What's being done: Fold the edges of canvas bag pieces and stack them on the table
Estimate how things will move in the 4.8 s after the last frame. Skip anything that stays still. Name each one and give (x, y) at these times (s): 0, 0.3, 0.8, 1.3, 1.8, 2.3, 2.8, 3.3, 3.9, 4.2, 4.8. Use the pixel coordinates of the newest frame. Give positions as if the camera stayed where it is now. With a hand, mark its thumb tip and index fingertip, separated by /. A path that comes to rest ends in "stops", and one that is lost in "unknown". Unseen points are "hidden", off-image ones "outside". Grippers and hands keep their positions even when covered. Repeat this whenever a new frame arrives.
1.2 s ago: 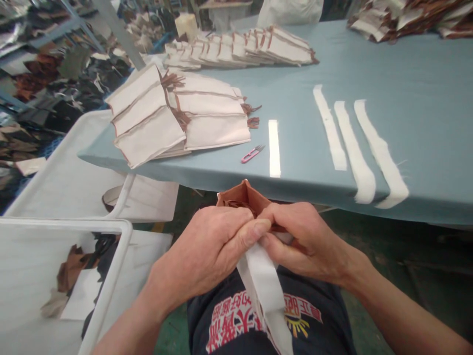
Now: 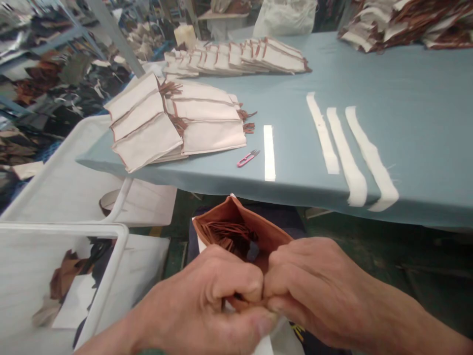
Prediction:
cream canvas bag piece with brown lining: (248, 258) (243, 262) (256, 266) (250, 275) (264, 267) (255, 254) (234, 261) (222, 266) (271, 293) (243, 276) (248, 269)
left hand: (263, 314)/(227, 315) (272, 326)/(233, 329) outside/(357, 344) unknown
right hand: (264, 297)/(279, 312) (276, 323)/(292, 295) (228, 245)/(251, 250) (259, 237)/(282, 244) (282, 224)/(299, 225) (239, 211)/(265, 209) (255, 177)/(252, 234) (237, 233)/(237, 239) (257, 230)/(274, 242) (261, 226)/(263, 221) (263, 224)/(257, 231)

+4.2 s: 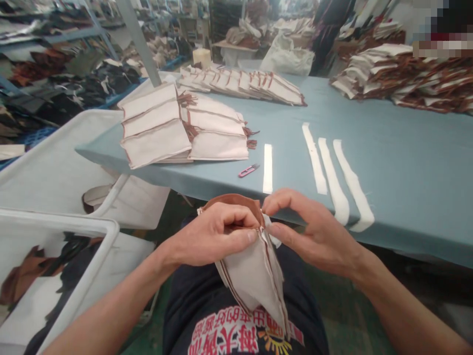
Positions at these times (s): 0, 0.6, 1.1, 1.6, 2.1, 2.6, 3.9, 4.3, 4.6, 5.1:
cream canvas bag piece with brown lining: (250, 268) (254, 262) (253, 263) (250, 260) (252, 257) (245, 258) (259, 258) (257, 255) (257, 256) (256, 261)
left hand: (260, 233)/(252, 245) (257, 219)/(252, 234) (254, 220)/(252, 234) (250, 220)/(250, 235) (251, 224)/(247, 233) (254, 226)/(248, 235) (256, 227)/(262, 232) (259, 221)/(257, 236) (258, 230)/(256, 242) (259, 235)/(255, 249)
right hand: (267, 226)/(269, 222) (269, 224)/(262, 231) (269, 225)/(263, 232) (268, 224)/(266, 233) (267, 224)/(269, 236) (260, 225)/(266, 237) (275, 226)/(274, 234) (269, 226)/(275, 237) (264, 227)/(275, 241) (261, 235)/(275, 246)

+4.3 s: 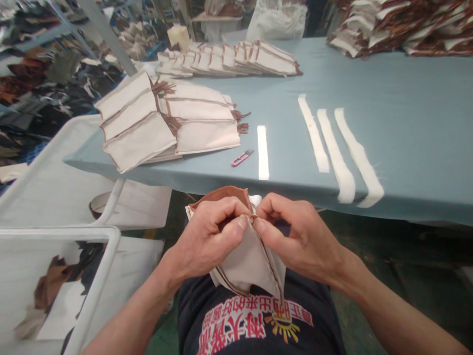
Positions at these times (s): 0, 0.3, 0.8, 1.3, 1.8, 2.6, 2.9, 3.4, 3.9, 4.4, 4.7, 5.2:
cream canvas bag piece with brown lining: (244, 254) (244, 257) (242, 263) (244, 258) (242, 255) (229, 255) (219, 263) (232, 271) (236, 259) (243, 264) (242, 267) (239, 270)
left hand: (244, 217)/(244, 233) (243, 228)/(242, 241) (245, 233)/(241, 249) (248, 227)/(244, 246) (245, 218)/(234, 245) (225, 211)/(219, 228) (208, 221)/(199, 242) (216, 235)/(215, 243) (229, 221)/(220, 235) (238, 239)/(222, 251) (230, 239)/(219, 247) (232, 235)/(223, 248)
right hand: (256, 220)/(265, 232) (251, 222)/(264, 237) (245, 233)/(263, 242) (243, 231)/(264, 238) (250, 230)/(260, 237) (241, 203)/(240, 207) (216, 226)/(209, 219) (221, 226)/(224, 237) (237, 214)/(242, 231) (250, 229)/(249, 235) (246, 229)/(248, 236) (240, 237)/(244, 237)

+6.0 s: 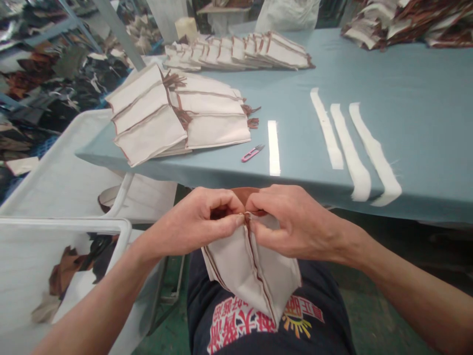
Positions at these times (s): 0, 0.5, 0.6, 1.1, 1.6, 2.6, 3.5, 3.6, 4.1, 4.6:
cream canvas bag piece with brown lining: (250, 254) (249, 254) (250, 254) (261, 257) (262, 261) (269, 266) (275, 265) (278, 268) (285, 260) (273, 277)
right hand: (256, 221)/(263, 224) (252, 217)/(263, 223) (254, 215)/(264, 219) (259, 221)/(255, 229) (268, 239)/(268, 241) (268, 228)/(270, 242) (280, 225)/(286, 236) (284, 224)/(294, 238) (300, 212)/(292, 226) (323, 214)/(348, 235)

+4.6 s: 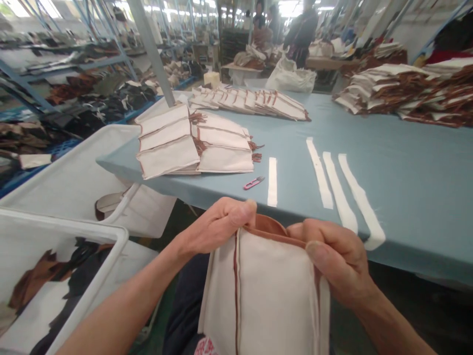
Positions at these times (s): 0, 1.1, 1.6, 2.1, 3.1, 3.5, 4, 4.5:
cream canvas bag piece with brown lining: (265, 288) (247, 277) (251, 280) (262, 286) (243, 283) (245, 274) stops
left hand: (262, 204)/(240, 237) (262, 236)/(252, 254) (258, 237)/(237, 251) (273, 250)/(258, 264) (243, 238)/(248, 247) (244, 242)/(246, 246) (240, 245)/(248, 246) (244, 244)/(247, 250)
right hand: (303, 241)/(325, 264) (264, 243)/(273, 249) (266, 243)/(275, 254) (267, 247)/(283, 255) (259, 242)/(264, 250) (259, 244)/(265, 251) (255, 245)/(261, 247) (265, 247)/(266, 254)

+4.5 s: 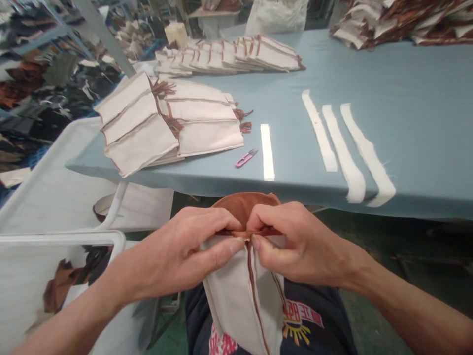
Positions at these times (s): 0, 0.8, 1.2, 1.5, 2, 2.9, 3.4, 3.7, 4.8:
cream canvas bag piece with brown lining: (244, 276) (246, 271) (247, 285) (240, 296) (245, 275) (249, 276) (252, 282) (259, 286) (265, 286)
left hand: (236, 238)/(241, 244) (250, 227)/(242, 239) (256, 236)/(240, 254) (256, 250)/(217, 254) (223, 193)/(219, 243) (242, 246)/(236, 251) (244, 246)/(236, 253) (257, 246)/(240, 256) (261, 242)/(240, 249)
right hand: (262, 238)/(264, 248) (265, 223)/(261, 232) (256, 234)/(280, 240) (257, 244)/(290, 255) (290, 243)/(317, 268) (264, 213)/(264, 226) (258, 244)/(265, 239) (258, 243)/(276, 247) (262, 235)/(272, 246)

